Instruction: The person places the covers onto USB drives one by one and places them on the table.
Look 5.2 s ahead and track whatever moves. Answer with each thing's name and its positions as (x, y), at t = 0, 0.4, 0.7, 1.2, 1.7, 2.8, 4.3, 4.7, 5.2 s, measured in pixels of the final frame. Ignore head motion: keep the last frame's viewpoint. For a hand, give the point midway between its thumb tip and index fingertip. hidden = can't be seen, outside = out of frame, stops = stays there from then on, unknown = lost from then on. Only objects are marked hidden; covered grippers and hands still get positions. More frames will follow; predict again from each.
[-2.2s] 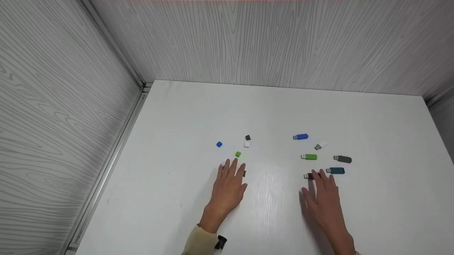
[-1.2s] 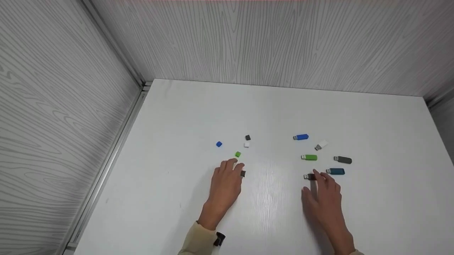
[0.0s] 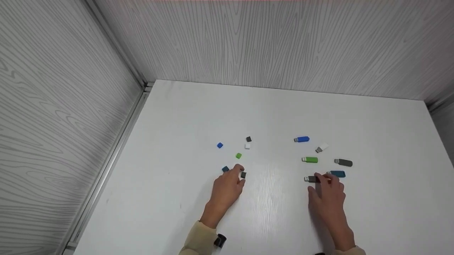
gray USB drive: (313, 179) (312, 181) (311, 183) (311, 183) (311, 183) (308, 182) (293, 184) (291, 182) (288, 182)
gray USB cap: (243, 175) (243, 175) (243, 176) (244, 177) (245, 178) (246, 174) (253, 175) (255, 177) (260, 178)
left hand: (241, 172) (241, 172) (241, 172) (242, 174) (243, 175) (245, 171) (251, 173) (253, 174) (258, 176)
right hand: (311, 177) (310, 178) (309, 179) (309, 180) (310, 181) (309, 180) (294, 180) stops

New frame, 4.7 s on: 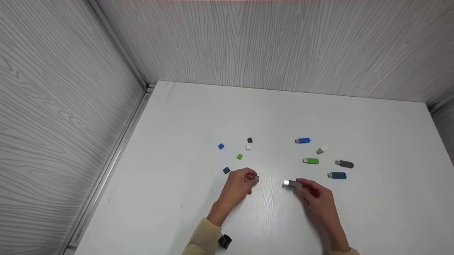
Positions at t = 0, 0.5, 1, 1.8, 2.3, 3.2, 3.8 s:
gray USB drive: (292, 183) (289, 183) (285, 182) (280, 182) (279, 183) (278, 185) (277, 185)
gray USB cap: (256, 178) (261, 179) (266, 178) (269, 180) stops
left hand: (254, 175) (259, 177) (264, 176) (266, 177) (266, 177) (266, 181) (267, 181)
right hand: (294, 180) (292, 180) (286, 180) (282, 180) (281, 180) (277, 183) (277, 184)

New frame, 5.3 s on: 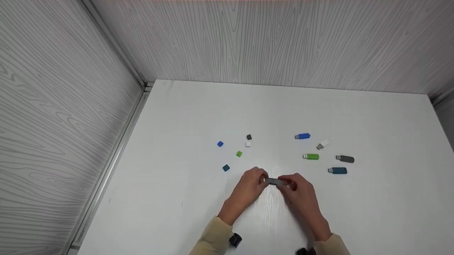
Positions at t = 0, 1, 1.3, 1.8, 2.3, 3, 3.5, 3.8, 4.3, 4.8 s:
green USB drive: (311, 157) (311, 157) (311, 157) (311, 157) (311, 157) (311, 157) (311, 158) (311, 159) (308, 161) (301, 161)
green USB cap: (239, 154) (239, 154) (239, 154) (239, 154) (239, 154) (239, 154) (239, 154) (239, 156) (240, 156) (249, 156)
left hand: (265, 176) (262, 172) (255, 166) (247, 161) (239, 155) (236, 152) (236, 151) (237, 152) (238, 152) (248, 153)
right hand: (276, 178) (282, 175) (290, 171) (302, 165) (311, 158) (313, 152) (312, 155) (310, 157) (308, 158) (300, 158)

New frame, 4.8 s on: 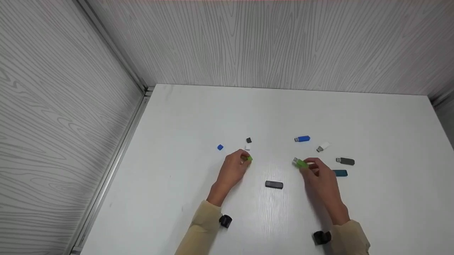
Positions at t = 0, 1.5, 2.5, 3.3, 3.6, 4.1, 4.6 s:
green USB drive: (301, 164) (280, 172) (278, 174) stops
green USB cap: (249, 159) (270, 171) stops
left hand: (248, 156) (267, 168) (269, 169) (267, 169) (267, 169) (258, 168) (241, 167)
right hand: (301, 161) (281, 170) (278, 171) (278, 170) (277, 170) (280, 168) (298, 169)

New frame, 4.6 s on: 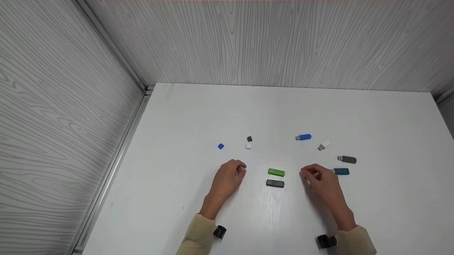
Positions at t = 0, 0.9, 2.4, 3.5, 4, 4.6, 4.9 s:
teal USB drive: (340, 171) (340, 171) (306, 169) (280, 180) (279, 182) (279, 182) (280, 174)
teal USB cap: (226, 171) (226, 171) (243, 168) (269, 176) (271, 180) (272, 180) (273, 173)
left hand: (242, 166) (223, 165) (243, 166) (266, 173) (268, 176) (269, 176) (270, 170)
right hand: (299, 167) (334, 165) (306, 169) (281, 177) (279, 179) (279, 179) (281, 173)

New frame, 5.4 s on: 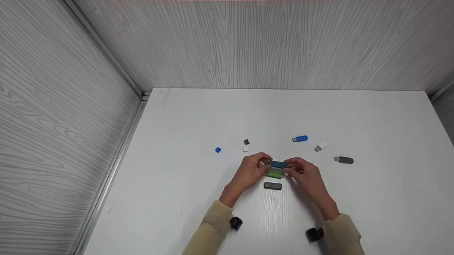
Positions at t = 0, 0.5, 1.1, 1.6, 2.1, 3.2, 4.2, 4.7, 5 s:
white USB drive: (321, 147) (321, 147) (321, 147) (321, 147) (321, 147) (322, 147) (316, 150) (296, 151) (288, 152)
white USB cap: (245, 149) (245, 149) (245, 149) (245, 149) (245, 149) (244, 148) (246, 150) (254, 155) (264, 151)
left hand: (268, 159) (266, 158) (263, 157) (245, 152) (242, 145) (242, 144) (244, 147) (252, 152) (262, 149)
right hand: (282, 163) (280, 161) (282, 161) (297, 158) (324, 149) (323, 144) (318, 148) (298, 149) (290, 150)

